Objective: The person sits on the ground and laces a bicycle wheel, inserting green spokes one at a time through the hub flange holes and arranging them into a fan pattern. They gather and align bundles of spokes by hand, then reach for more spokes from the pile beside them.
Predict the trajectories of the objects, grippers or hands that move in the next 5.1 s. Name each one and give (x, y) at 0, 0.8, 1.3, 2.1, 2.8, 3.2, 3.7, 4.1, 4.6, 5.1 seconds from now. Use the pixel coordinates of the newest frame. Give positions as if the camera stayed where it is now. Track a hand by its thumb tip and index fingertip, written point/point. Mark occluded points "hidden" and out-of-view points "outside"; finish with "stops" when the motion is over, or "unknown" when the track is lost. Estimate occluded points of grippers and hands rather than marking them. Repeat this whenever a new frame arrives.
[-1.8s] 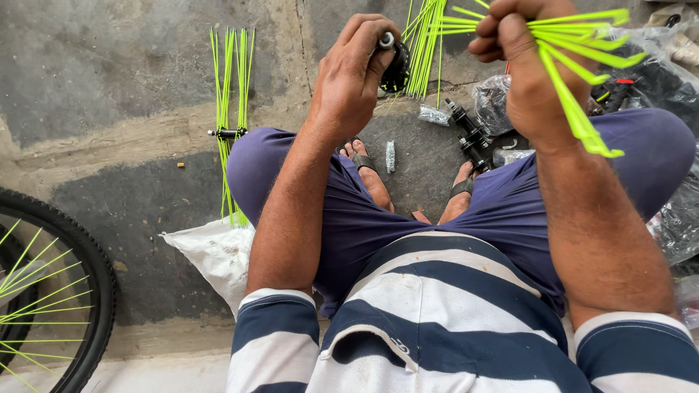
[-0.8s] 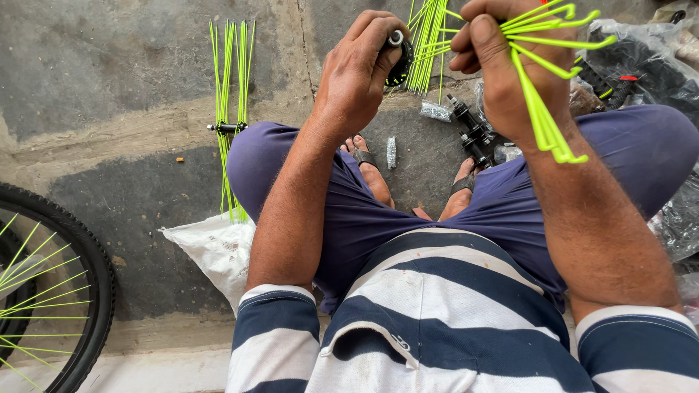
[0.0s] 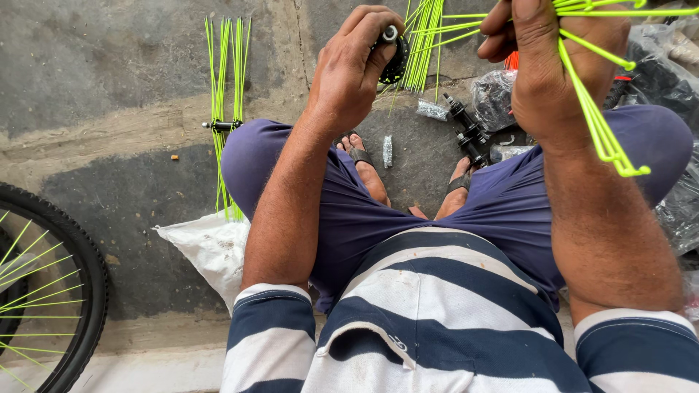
black bicycle hub: (392, 55) (391, 55) (401, 52) (413, 50) (413, 52) (415, 56) (418, 62) (415, 61) (412, 55) (411, 55)
bunch of green spokes: (568, 33) (541, 31) (683, 113) outside (529, 6) (471, 32) (440, 44) (437, 48) (521, 17) (481, 43)
left hand: (394, 44)/(396, 28) (390, 45)/(396, 29) (403, 48)/(406, 26) (411, 49)/(418, 26) (411, 52)/(416, 26) (414, 57)/(418, 30) (421, 61)/(424, 34) (419, 57)/(423, 36) (412, 53)/(418, 32) (409, 53)/(414, 31)
right hand: (533, 10)/(506, 24) (511, 15)/(495, 15) outside/(694, 114) outside outside/(476, 13) (425, 3)/outside (435, 27)/(440, 20) (426, 37)/(434, 27) outside (445, 21)/(449, 9)

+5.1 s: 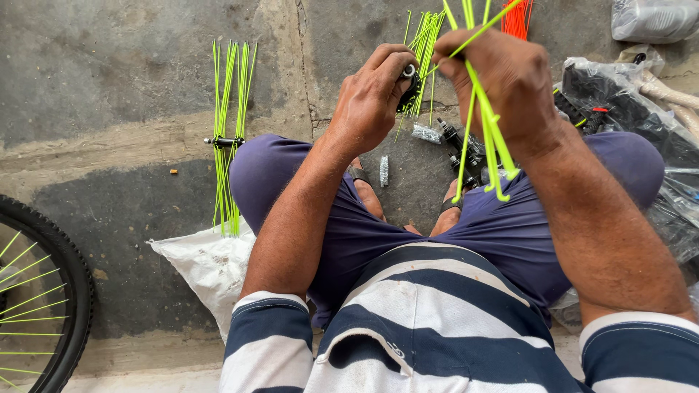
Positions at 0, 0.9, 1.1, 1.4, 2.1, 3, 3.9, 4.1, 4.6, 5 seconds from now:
bunch of green spokes: (474, 76) (532, 28) (543, 25) (556, 33) (442, 95) (461, 89) (488, 52) (476, 53) (450, 91) (450, 82)
left hand: (408, 83)/(413, 64) (399, 71)/(405, 58) (399, 73)/(404, 59) (399, 73)/(405, 59) (408, 79)/(414, 64) (399, 77)/(405, 62) (403, 91)/(414, 76) stops
right hand: (442, 57)/(446, 48) (508, 15)/(491, 31) (519, 15)/(496, 25) (537, 21)/(510, 26) (436, 91)/(426, 73) (463, 80)/(451, 70) (452, 64)/(447, 55) (439, 72)/(435, 63) (441, 89)/(437, 71) (436, 92)/(437, 77)

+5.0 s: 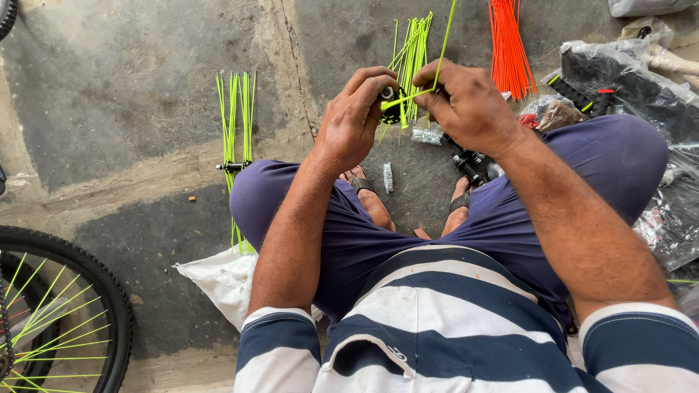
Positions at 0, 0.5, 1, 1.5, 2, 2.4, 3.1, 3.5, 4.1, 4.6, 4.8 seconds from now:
bunch of green spokes: (430, 87) (422, 90) (431, 94) (485, 89) (504, 58) (475, 53) (431, 51) (463, 70) (455, 65) (440, 49) (440, 52)
left hand: (385, 101)/(394, 83) (391, 101)/(396, 82) (392, 100)/(397, 81) (392, 99)/(396, 81) (395, 106)/(388, 87) (401, 106)/(390, 88) (407, 107)/(392, 92) (404, 105)/(387, 93) (406, 105)/(387, 94) (404, 102)/(383, 91) (403, 102)/(381, 91)
right hand: (418, 99)/(417, 84) (409, 98)/(407, 89) (405, 98)/(410, 92) (446, 99)/(439, 85) (494, 61)/(489, 49) (463, 56)/(456, 46) (440, 74)/(432, 75) (504, 27)/(485, 49) (501, 27)/(483, 36) (463, 17)/(444, 30) (469, 16)/(450, 30)

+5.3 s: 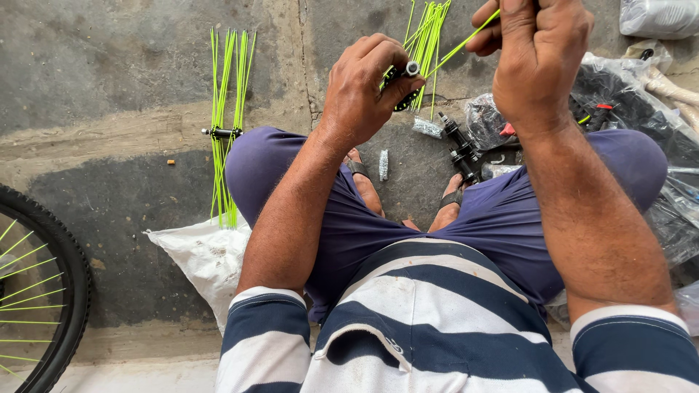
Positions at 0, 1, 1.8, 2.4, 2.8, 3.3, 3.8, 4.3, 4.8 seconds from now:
black bicycle hub: (404, 85) (407, 86) (411, 87) (390, 75) (383, 53) (392, 48) (410, 68) (408, 69) (432, 71)
bunch of green spokes: (478, 32) (459, 57) (438, 36) hidden hidden hidden hidden hidden hidden
single green spoke: (437, 66) (437, 66) (437, 66) (437, 66) (438, 38) outside outside (419, 31) hidden
left hand: (424, 82)/(403, 69) (425, 84)/(403, 71) (429, 86)/(406, 70) (404, 82)/(385, 76) (395, 62)/(386, 43) (401, 51)/(396, 31) (424, 60)/(414, 37) (423, 66)/(412, 41) (442, 68)/(434, 39)
right hand: outside/(490, 7) (496, 6)/(469, 28) (435, 52)/(437, 33) (441, 91)/(443, 87) (429, 106)/(440, 95) (468, 23)/(475, 11) (445, 43)/(451, 30) (450, 60)/(460, 21) (418, 101)/(419, 81)

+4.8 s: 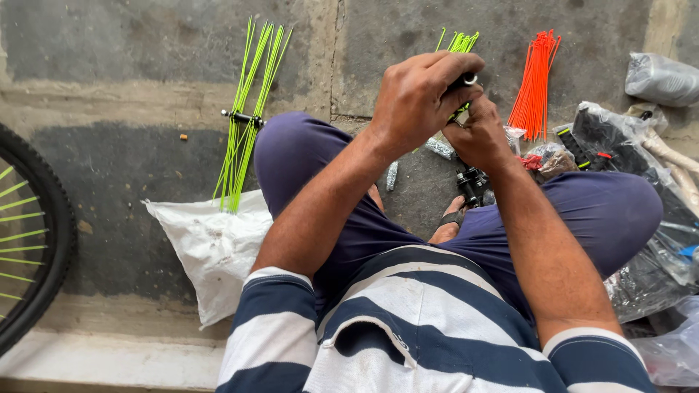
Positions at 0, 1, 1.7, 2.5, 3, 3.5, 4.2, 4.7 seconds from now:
black bicycle hub: (463, 93) (503, 89) (492, 93) (531, 112) (471, 31) (414, 73) (374, 75) (370, 80)
left hand: (478, 89)/(476, 62) (234, 42)/(244, 41) (267, 192)/(262, 186) (548, 186)/(552, 169) (441, 65)/(402, 85) (372, 55)/(367, 53) (359, 68)/(332, 77) (345, 76)/(321, 78)
right hand: (442, 119)/(445, 101) (571, 94)/(556, 80) (570, 87)/(550, 77) (622, 99)/(611, 87) (474, 93)/(472, 85) (457, 128)/(469, 109) (426, 95)/(452, 101) (439, 111)/(450, 107)

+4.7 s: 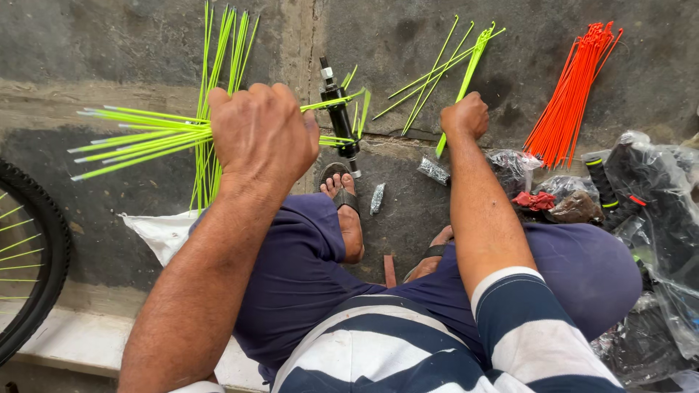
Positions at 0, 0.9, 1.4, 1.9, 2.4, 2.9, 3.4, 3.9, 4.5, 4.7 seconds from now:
black bicycle hub: (340, 118) (355, 125) (360, 124) (373, 119) (388, 161) (366, 213) (358, 210) (345, 213) (352, 209) (358, 209)
bunch of green spokes: (465, 87) (517, 107) (561, 96) (598, 94) outside hidden outside outside outside outside
left hand: (307, 114)/(275, 120) (286, 103)/(283, 114) (285, 100)/(285, 113) (305, 93)/(297, 101) (354, 106)/(308, 110) (351, 161)/(299, 153) (350, 160)/(299, 149) (339, 162)/(292, 147) (344, 159)/(293, 147) (348, 159)/(297, 147)
right hand: (451, 108)/(465, 103) (507, 86)/(502, 93) (543, 66)/(554, 53) (591, 49)/(591, 42) outside/(682, 211) (501, 304)/(478, 260) (412, 276)/(414, 262) (387, 234)/(382, 230) (392, 243)/(389, 234) (400, 247)/(395, 235)

